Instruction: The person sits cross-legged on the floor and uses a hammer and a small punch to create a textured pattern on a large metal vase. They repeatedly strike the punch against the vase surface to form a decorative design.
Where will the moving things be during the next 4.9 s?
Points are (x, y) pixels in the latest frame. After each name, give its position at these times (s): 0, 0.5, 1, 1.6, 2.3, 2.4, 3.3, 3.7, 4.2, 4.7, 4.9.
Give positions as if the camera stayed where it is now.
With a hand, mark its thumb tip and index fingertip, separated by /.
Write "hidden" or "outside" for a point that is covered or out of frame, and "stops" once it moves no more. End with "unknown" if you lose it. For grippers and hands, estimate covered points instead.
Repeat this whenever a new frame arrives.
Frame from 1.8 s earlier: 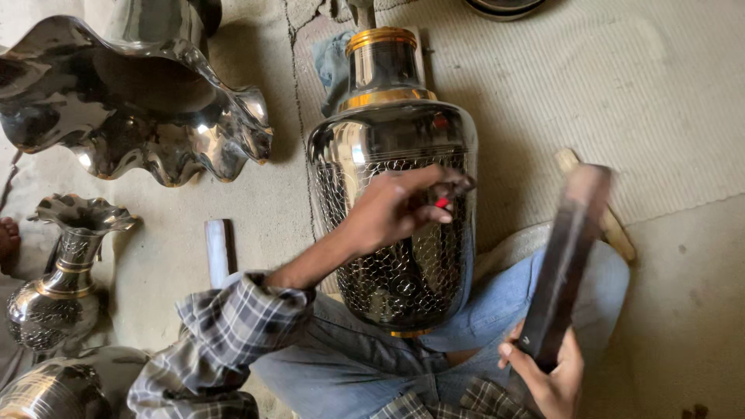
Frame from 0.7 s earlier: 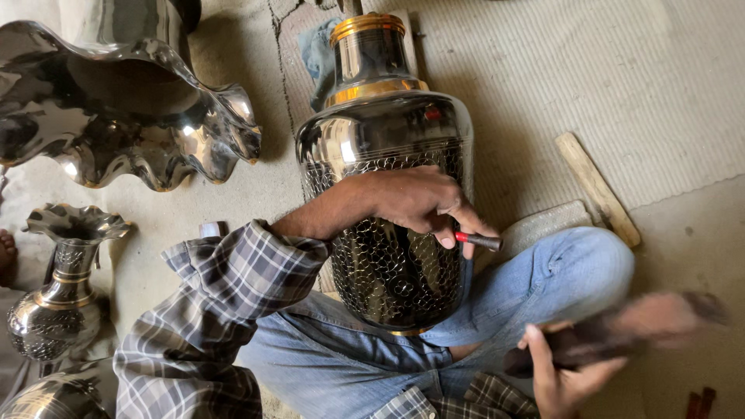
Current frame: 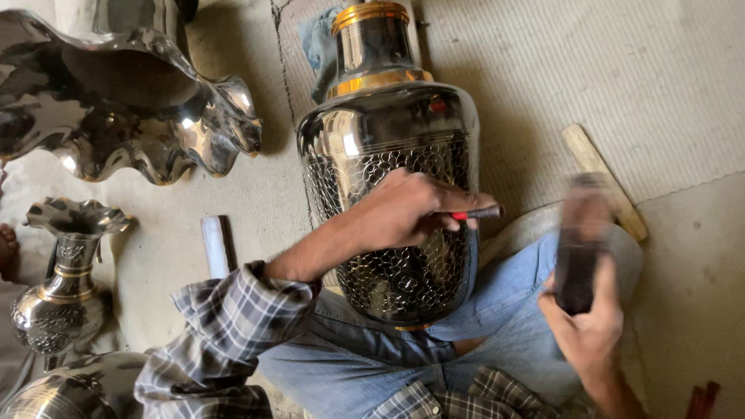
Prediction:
small metal punch with red band: (475, 213) (448, 200) (412, 201) (392, 203) (422, 195) (444, 192) (479, 234) (468, 212) (406, 202) (393, 195) (408, 194)
dark wooden bar mallet: (581, 244) (539, 207) (512, 169) (489, 169) (518, 185) (537, 196) (612, 278) (597, 219) (505, 190) (617, 89) (492, 174)
left hand: (440, 228)/(490, 205) (426, 213)/(446, 188) (413, 210)/(407, 181) (402, 210)/(378, 185) (428, 199)/(423, 169) (432, 203)/(447, 174) (447, 244)/(497, 232) (432, 218)/(475, 205) (408, 210)/(396, 181) (401, 204)/(382, 180) (415, 196)/(410, 179)
right hand: (540, 293)/(576, 255) (568, 252)/(573, 189) (578, 225)/(546, 150) (588, 193)/(511, 154) (594, 224)/(544, 171) (585, 242)/(566, 176) (548, 295)/(602, 264) (554, 275)/(586, 222) (601, 227)/(526, 175) (587, 169)/(611, 94) (577, 208)/(518, 153)

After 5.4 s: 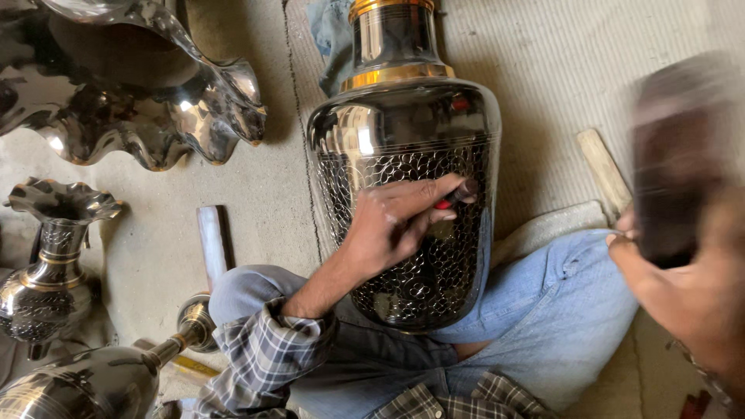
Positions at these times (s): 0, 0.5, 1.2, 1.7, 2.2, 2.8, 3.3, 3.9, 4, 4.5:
small metal punch with red band: (454, 197) (480, 209) (488, 235) (463, 198) (408, 196) (438, 180) (475, 202) (493, 215) (494, 223) (486, 216)
dark wooden bar mallet: (678, 163) (598, 253) (610, 290) (553, 213) (594, 128) (603, 158) (560, 225) (556, 266) (590, 273) (559, 255)
left hand: (440, 211)/(460, 178) (465, 213)/(496, 198) (456, 243)/(510, 231) (440, 205)/(470, 188) (419, 206)/(398, 176) (437, 198)/(439, 159) (441, 205)/(484, 190) (454, 216)/(504, 205) (459, 230)/(509, 217) (443, 216)/(500, 208)
right hand: (597, 238)/(654, 153) (557, 300)/(631, 239) (553, 302)/(610, 290) (583, 263)/(602, 207) (618, 217)/(615, 162) (613, 233)/(627, 165) (566, 275)/(604, 221) (546, 308)/(590, 270) (548, 308)/(604, 281) (558, 296)/(599, 268)

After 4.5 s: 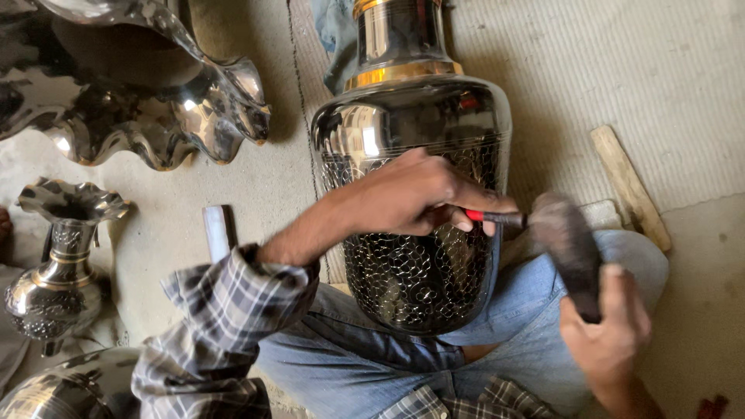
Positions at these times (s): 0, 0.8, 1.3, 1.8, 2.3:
small metal punch with red band: (495, 218) (417, 176) (402, 192) (447, 182) (464, 191)
dark wooden bar mallet: (570, 256) (554, 190) (518, 154) (554, 179) (626, 187)
left hand: (450, 216)/(510, 209) (425, 193)/(412, 153) (417, 200)/(394, 175) (442, 196)/(451, 161) (436, 201)/(469, 183)
right hand: (569, 298)/(612, 270) (586, 248)/(585, 178) (625, 200)/(560, 146) (620, 227)/(579, 153) (604, 262)/(642, 182)

